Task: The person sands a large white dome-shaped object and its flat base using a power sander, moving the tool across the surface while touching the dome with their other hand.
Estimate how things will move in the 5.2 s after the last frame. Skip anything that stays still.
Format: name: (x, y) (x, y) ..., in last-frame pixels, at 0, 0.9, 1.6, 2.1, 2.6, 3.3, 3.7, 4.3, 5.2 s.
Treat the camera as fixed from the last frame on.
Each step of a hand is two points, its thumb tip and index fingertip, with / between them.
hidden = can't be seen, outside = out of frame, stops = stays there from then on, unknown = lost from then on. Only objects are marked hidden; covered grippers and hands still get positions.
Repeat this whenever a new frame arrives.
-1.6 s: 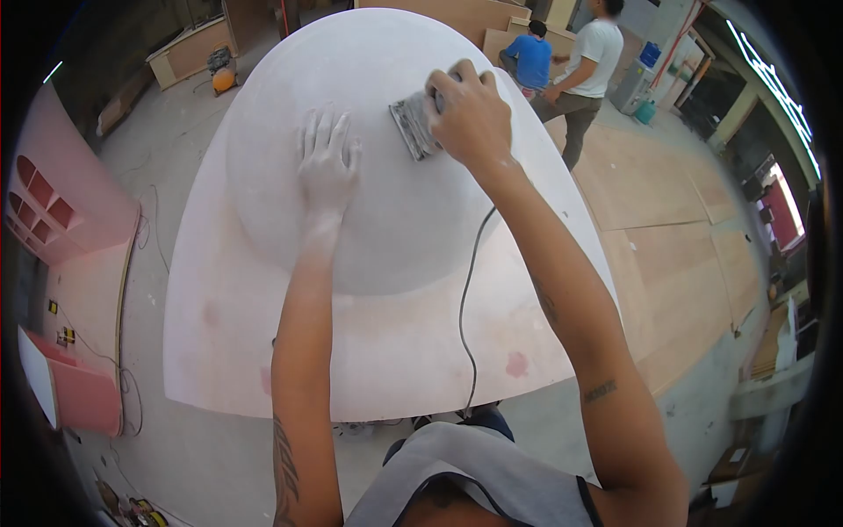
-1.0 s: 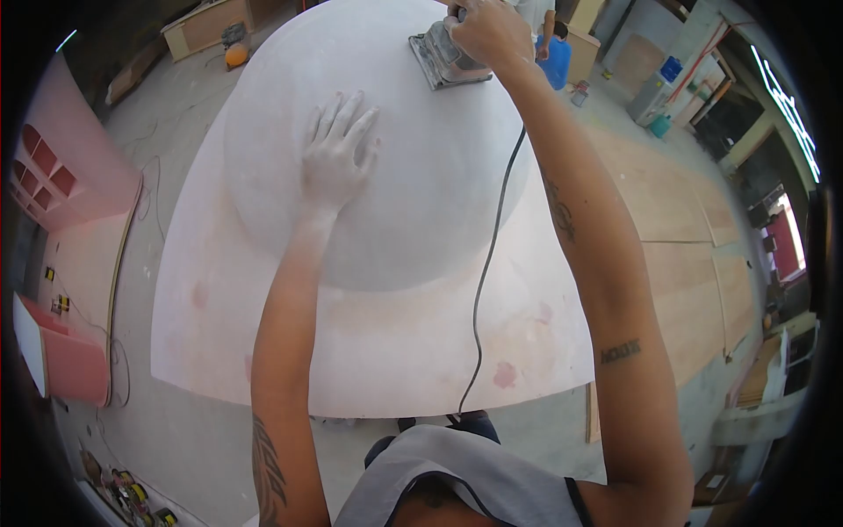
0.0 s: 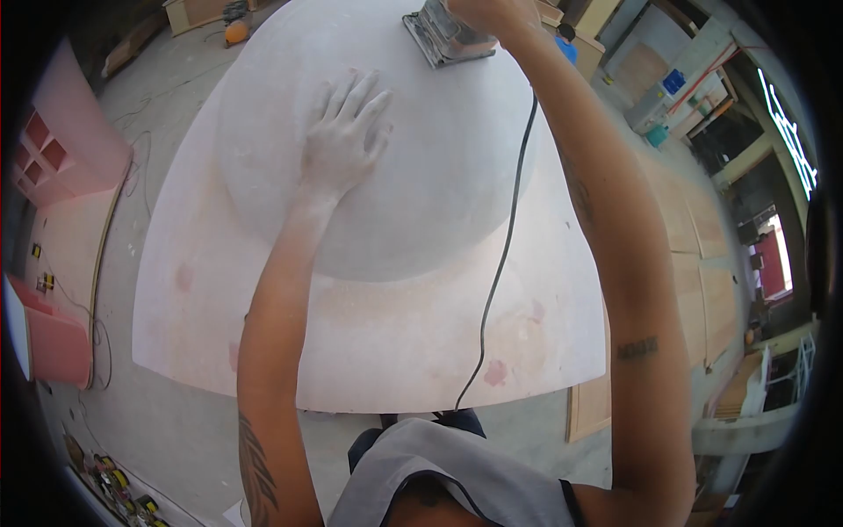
dusty gray and orange corded palm sander: (450, 32) (477, 157) outside (484, 51) (544, 125) (560, 131) (530, 62) (553, 128) (549, 116)
left hand: (385, 124)/(391, 94) (384, 139)/(394, 104) (487, 164)/(490, 123) (493, 199)/(508, 180) (449, 105)/(432, 71) (485, 160)/(488, 131) (482, 163)/(486, 134) (482, 163)/(487, 138) (480, 165)/(488, 142)
right hand: outside (486, 169)/(487, 167) outside (483, 28)/(481, 22) (545, 126)/(547, 120) (561, 127)/(563, 124) (538, 38)/(536, 33) (557, 124)/(561, 122) (554, 104)/(559, 101)

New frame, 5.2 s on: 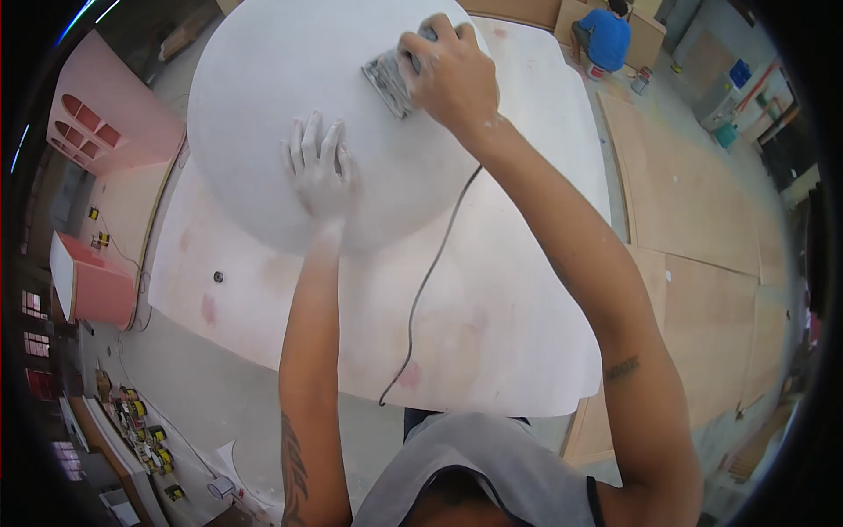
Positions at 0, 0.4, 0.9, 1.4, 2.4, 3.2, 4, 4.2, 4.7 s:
dusty gray and orange corded palm sander: (399, 76) (408, 84) (414, 86) (403, 101) (419, 106) (432, 113) (469, 107) (467, 92) (386, 2)
left hand: (341, 149)/(342, 123) (341, 147)/(342, 122) (340, 144)/(340, 121) (340, 147)/(341, 126) (340, 145)/(327, 119) (362, 152)/(348, 114) (395, 146)/(414, 123) (393, 142)/(403, 116) (361, 125)/(355, 92)
right hand: (407, 58)/(409, 54) (420, 71)/(419, 67) (425, 81)/(423, 76) (417, 97)/(414, 93) (424, 107)/(416, 101) (437, 116)/(427, 110) (478, 98)/(482, 95) (479, 83)/(483, 80) outside

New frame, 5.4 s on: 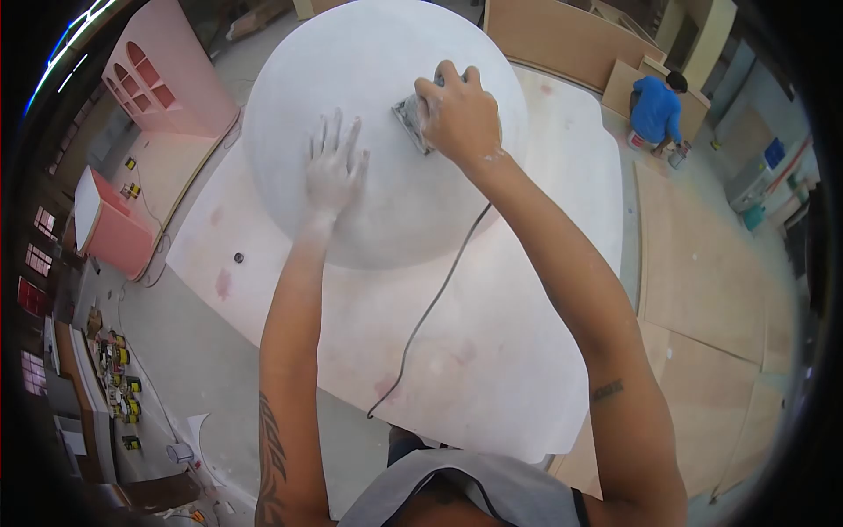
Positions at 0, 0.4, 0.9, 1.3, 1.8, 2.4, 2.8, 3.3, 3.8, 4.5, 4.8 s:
dusty gray and orange corded palm sander: (423, 116) (421, 137) (393, 132) (406, 127) (418, 119) (406, 121) (387, 66) (413, 163) (386, 84) (380, 144) (412, 166)
left hand: (363, 149)/(358, 116) (356, 128)/(346, 98) (339, 133)/(337, 110) (332, 140)/(337, 119) (345, 143)/(340, 122) (337, 145)/(335, 125) (402, 181)/(418, 163) (342, 146)/(339, 130) (344, 147)/(340, 130) (346, 147)/(345, 128) (350, 146)/(348, 128)
right hand: (428, 107)/(421, 99) (426, 142)/(422, 134) (399, 129)/(393, 119) (414, 134)/(405, 126) (426, 111)/(426, 102) (412, 108)/(410, 104) (390, 38)/(390, 30) (417, 162)/(414, 159) (382, 55)/(385, 48) (383, 136)/(382, 125) (418, 173)/(414, 165)

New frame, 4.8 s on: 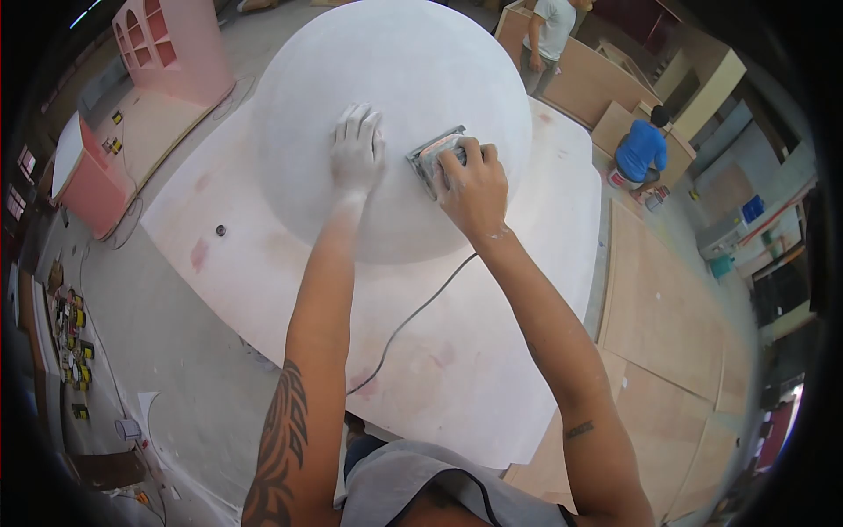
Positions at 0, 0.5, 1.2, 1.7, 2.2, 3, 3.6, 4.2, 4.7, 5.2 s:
dusty gray and orange corded palm sander: (440, 161) (450, 77) (421, 47) (424, 135) (432, 97) (374, 75) (418, 55) (479, 65) (461, 55) (442, 60)
left hand: (376, 131)/(378, 113) (411, 160)/(426, 135) (459, 178)/(477, 165) (410, 254)/(424, 231) (339, 114)/(328, 87) (330, 47)/(331, 29) (372, 48)/(382, 26) (397, 35)/(403, 18) (428, 156)/(445, 134) (370, 69)/(378, 42)
right hand: (443, 168)/(443, 160) (460, 51)/(464, 43) (415, 19)/(411, 11) (424, 134)/(427, 126) (438, 75)/(443, 68) (383, 56)/(389, 52) (427, 24)/(442, 18) (488, 28)/(499, 31) (472, 23)/(482, 24) (451, 33)/(465, 27)

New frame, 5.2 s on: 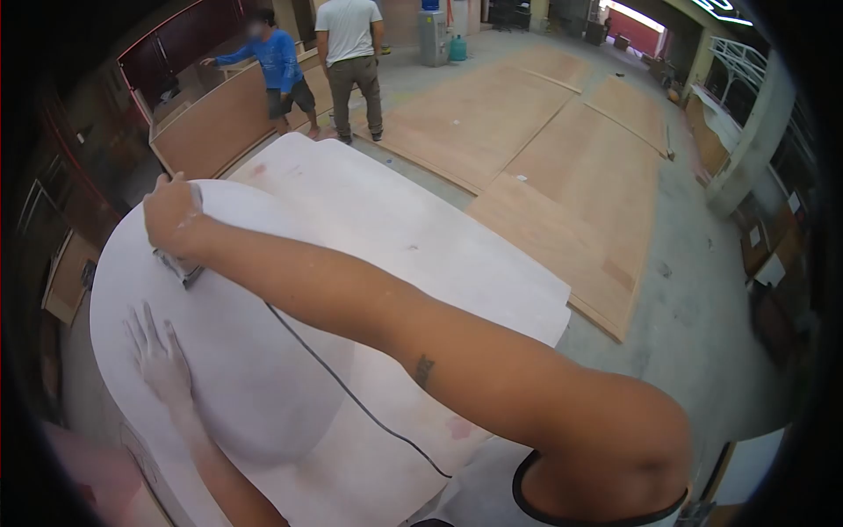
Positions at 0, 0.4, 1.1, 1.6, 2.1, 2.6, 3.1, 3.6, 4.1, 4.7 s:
dusty gray and orange corded palm sander: (179, 253) (190, 223) (187, 212) (168, 213) (160, 287) (157, 315) (146, 390) (153, 404) (212, 432) (140, 359)
left hand: (164, 324)/(142, 303) (145, 277)/(129, 261) (143, 265)/(130, 236) (122, 283)/(105, 266) (127, 292)/(113, 274) (213, 402)/(185, 377) (242, 443)/(214, 434) (156, 421)/(128, 406) (227, 463)/(201, 453) (171, 402)/(135, 392)
right hand: (159, 231)/(159, 213) (171, 196)/(178, 187) (175, 178)/(187, 170) (148, 184)/(149, 171) (142, 262)/(142, 254) (144, 295)/(143, 285) (135, 374)/(130, 371) (140, 389)/(134, 385) (238, 443)/(231, 450) (113, 338)/(112, 328)

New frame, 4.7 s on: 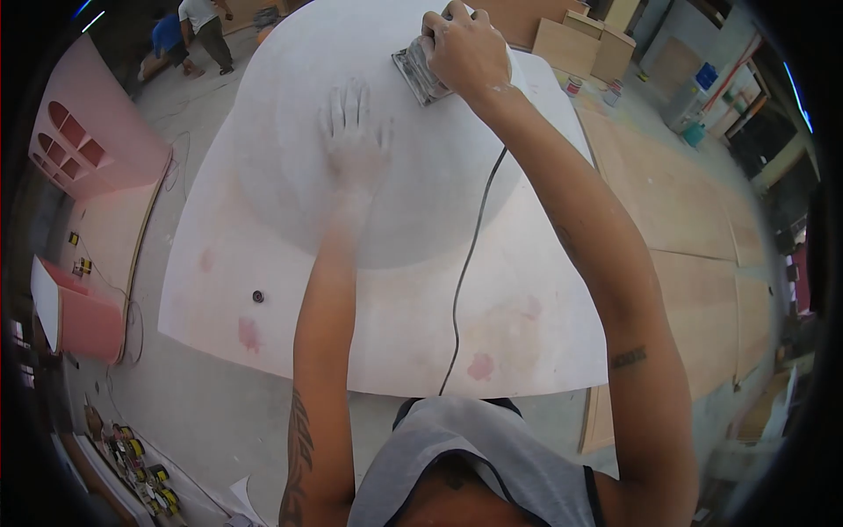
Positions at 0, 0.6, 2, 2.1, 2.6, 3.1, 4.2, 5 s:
dusty gray and orange corded palm sander: (424, 69) (473, 144) (414, 113) (413, 133) (394, 114) (412, 153) (374, 138) (425, 71)
left hand: (388, 116)/(366, 81) (404, 179)/(371, 146) (332, 168)/(331, 138) (316, 159)/(312, 129) (325, 159)/(312, 131) (329, 160)/(316, 133) (367, 247)/(378, 243) (410, 159)/(395, 121)
right hand: (425, 35)/(428, 31) (477, 165)/(461, 161) (415, 115)/(404, 106) (412, 150)/(401, 142) (397, 98)/(392, 91) (413, 170)/(409, 167) (372, 156)/(364, 147) (428, 41)/(428, 34)

